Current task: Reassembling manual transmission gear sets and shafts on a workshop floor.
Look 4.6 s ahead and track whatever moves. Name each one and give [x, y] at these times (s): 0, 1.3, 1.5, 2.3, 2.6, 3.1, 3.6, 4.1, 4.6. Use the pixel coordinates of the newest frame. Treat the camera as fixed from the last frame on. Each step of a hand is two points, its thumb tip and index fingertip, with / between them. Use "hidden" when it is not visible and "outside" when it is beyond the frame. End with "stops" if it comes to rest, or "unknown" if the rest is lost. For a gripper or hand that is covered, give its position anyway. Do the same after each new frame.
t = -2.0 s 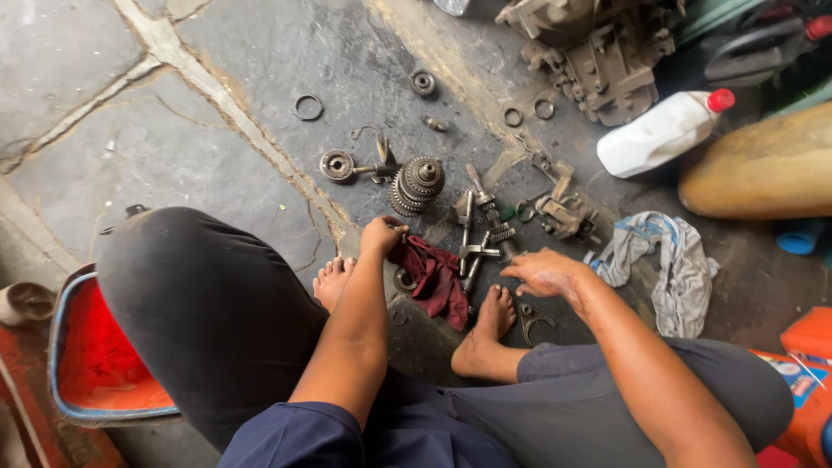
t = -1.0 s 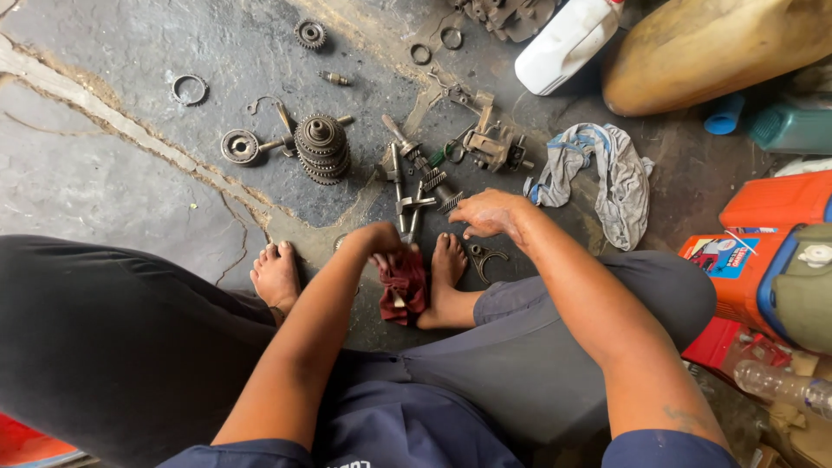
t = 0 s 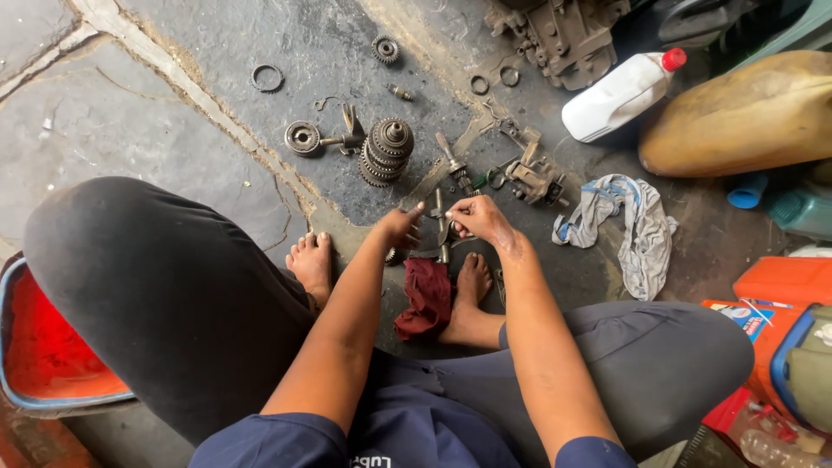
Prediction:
shift fork on short rod: [446, 227] [399, 209] [320, 198] [309, 151] [314, 145] [311, 145] [311, 143] [319, 141] [326, 146]
shift fork on long rod with squared bracket: [441, 227] [451, 236] [443, 229] [397, 216] stops
main shaft with stacked gears: [386, 151] [386, 151] [386, 151] [315, 137] [317, 132] [318, 132] [316, 130] [324, 128] [328, 126]
left hand: [423, 205]/[420, 226] [401, 209]/[397, 201] [330, 200]/[324, 188] [320, 158]/[312, 137] [328, 153]/[319, 132] [326, 151]/[316, 130] [327, 150]/[320, 129] [338, 148]/[329, 121] [348, 160]/[332, 130]
right hand: [448, 215]/[446, 218] [460, 215]/[458, 191] [444, 203]/[440, 184] [386, 154]/[399, 105] [383, 164]/[388, 123] [377, 164]/[380, 133] stops

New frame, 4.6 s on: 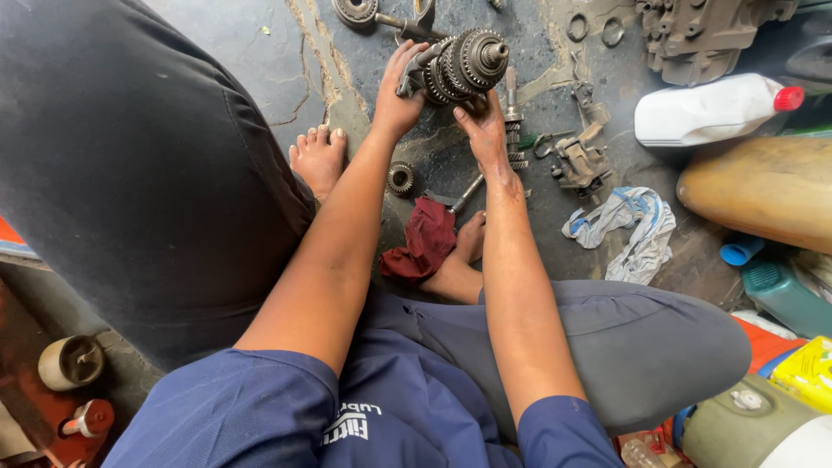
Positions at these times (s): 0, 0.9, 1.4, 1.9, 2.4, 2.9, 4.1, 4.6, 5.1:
shift fork on short rod: [416, 68] [408, 71] [406, 72] [410, 66] [413, 71] [411, 89] [434, 86] [425, 100] [422, 97]
shift fork on long rod with squared bracket: [465, 195] [472, 187] [475, 170] [468, 171] [461, 192] stops
curved shift fork mid-rod: [420, 23] [420, 23] [420, 23] [420, 23] [420, 23] [420, 23] [536, 159] [566, 170] [556, 150]
main shaft with stacked gears: [463, 66] [453, 70] [452, 71] [455, 65] [457, 70] [461, 84] [483, 81] [475, 93] [469, 95]
left hand: [421, 90]/[424, 46] [436, 107]/[424, 50] [433, 108]/[420, 48] [438, 104]/[422, 44] [439, 109]/[428, 51] [438, 120]/[414, 55] [451, 120]/[424, 48] [450, 129]/[429, 68] [462, 129]/[436, 83]
right hand: [456, 109]/[473, 77] [455, 205]/[466, 197] [455, 190]/[477, 171] [458, 184]/[457, 177] [463, 175]/[468, 167] [469, 38]/[466, 19] [593, 138]/[568, 125] [604, 165]/[579, 150] [588, 167]/[579, 127]

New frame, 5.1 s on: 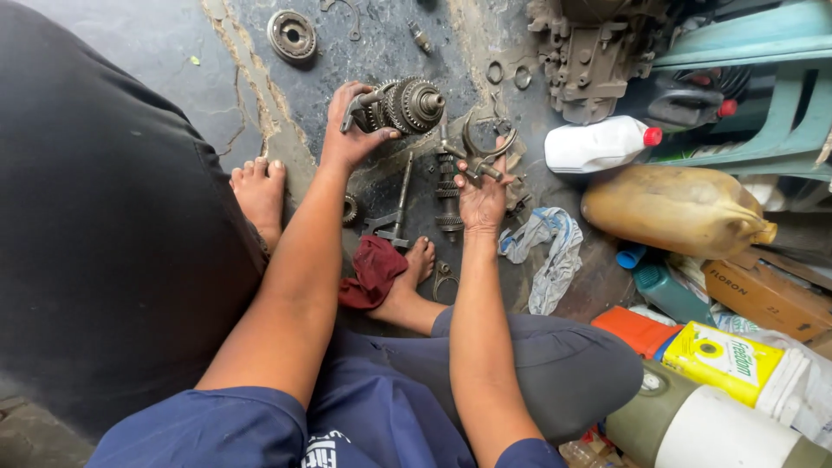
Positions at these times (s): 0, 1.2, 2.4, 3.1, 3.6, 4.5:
curved shift fork mid-rod: [484, 159] [489, 128] [453, 51] [410, 77] [431, 77] [431, 186]
right hand: [512, 175]/[502, 138] [535, 148]/[506, 116] [468, 58]/[480, 48] [420, 98]/[421, 58] [418, 95]/[421, 95] [438, 205]/[432, 192]

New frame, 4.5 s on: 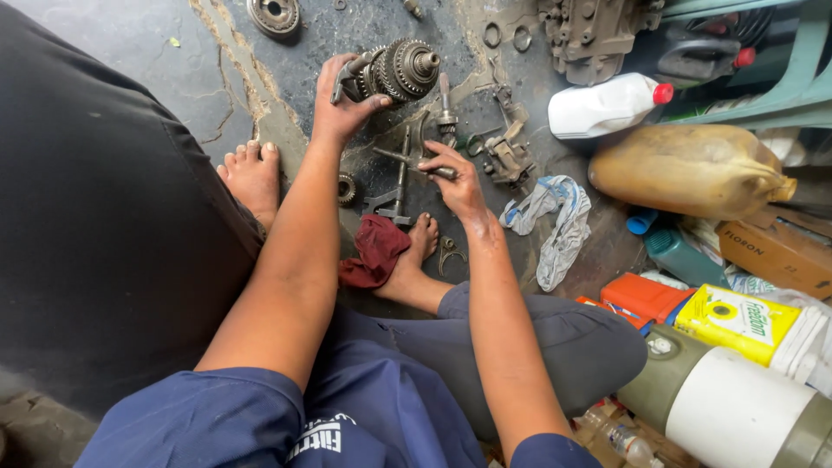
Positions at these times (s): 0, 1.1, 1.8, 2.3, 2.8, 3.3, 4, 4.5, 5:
shift fork on short rod: [347, 75] [346, 69] [345, 70] [343, 66] [343, 63] [353, 68] [345, 83] [341, 82] [320, 67]
curved shift fork mid-rod: [419, 159] [377, 134] [374, 122] [374, 115] [374, 102] [374, 93] [367, 101] [360, 102] [328, 87]
main shaft with stacked gears: [399, 72] [402, 69] [400, 68] [398, 67] [397, 61] [399, 52] [390, 58] [385, 61] [374, 71]
left hand: [391, 103]/[359, 59] [361, 68]/[357, 52] [363, 72]/[356, 51] [362, 66]/[355, 50] [362, 75]/[353, 40] [367, 112]/[339, 48] [353, 106]/[331, 40] [350, 106]/[330, 37] [337, 91]/[332, 47]
right hand: [430, 179]/[423, 165] [372, 141]/[357, 125] [366, 129]/[367, 113] [359, 125]/[417, 60] [364, 108]/[407, 58] [365, 101]/[409, 47] [359, 113]/[396, 54] [435, 96]/[461, 39] [406, 93]/[432, 42]

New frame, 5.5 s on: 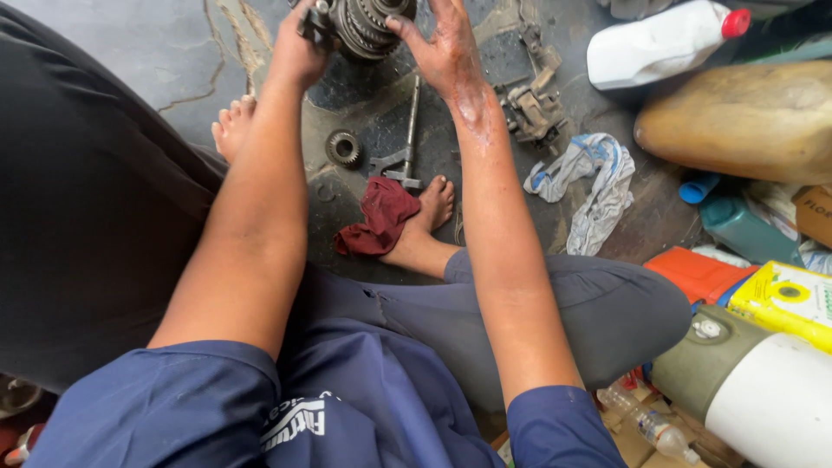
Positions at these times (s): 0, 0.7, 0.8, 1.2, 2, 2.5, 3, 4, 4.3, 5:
shift fork on short rod: [313, 22] [340, 16] [340, 16] [343, 8] [329, 10] [344, 1] outside outside stops
curved shift fork mid-rod: [322, 34] [342, 40] [345, 41] [345, 35] [332, 40] [340, 35] [338, 30] [355, 19] stops
main shaft with stacked gears: [370, 21] [392, 32] [394, 32] [397, 27] [383, 31] [397, 26] [392, 27] [407, 16] [406, 13] [410, 8]
left hand: [339, 38]/[329, 9] [347, 50]/[342, 11] [348, 51]/[340, 10] [354, 55]/[340, 1] [355, 56]/[345, 11] [348, 65]/[335, 7] [371, 73]/[333, 3] [379, 72]/[349, 0] [388, 69]/outside [392, 62]/outside

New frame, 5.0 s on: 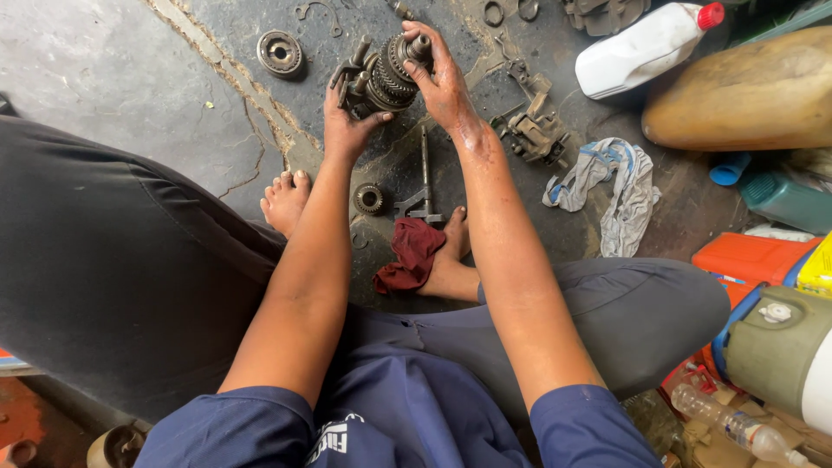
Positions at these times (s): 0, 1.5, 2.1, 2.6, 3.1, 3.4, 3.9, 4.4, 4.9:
left hand: [393, 118]/[345, 69] [392, 122]/[351, 57] [367, 117]/[342, 55] [378, 115]/[348, 65] [376, 116]/[346, 68] [377, 118]/[346, 60] [375, 112]/[344, 53] [379, 110]/[342, 53] [376, 106]/[346, 65]

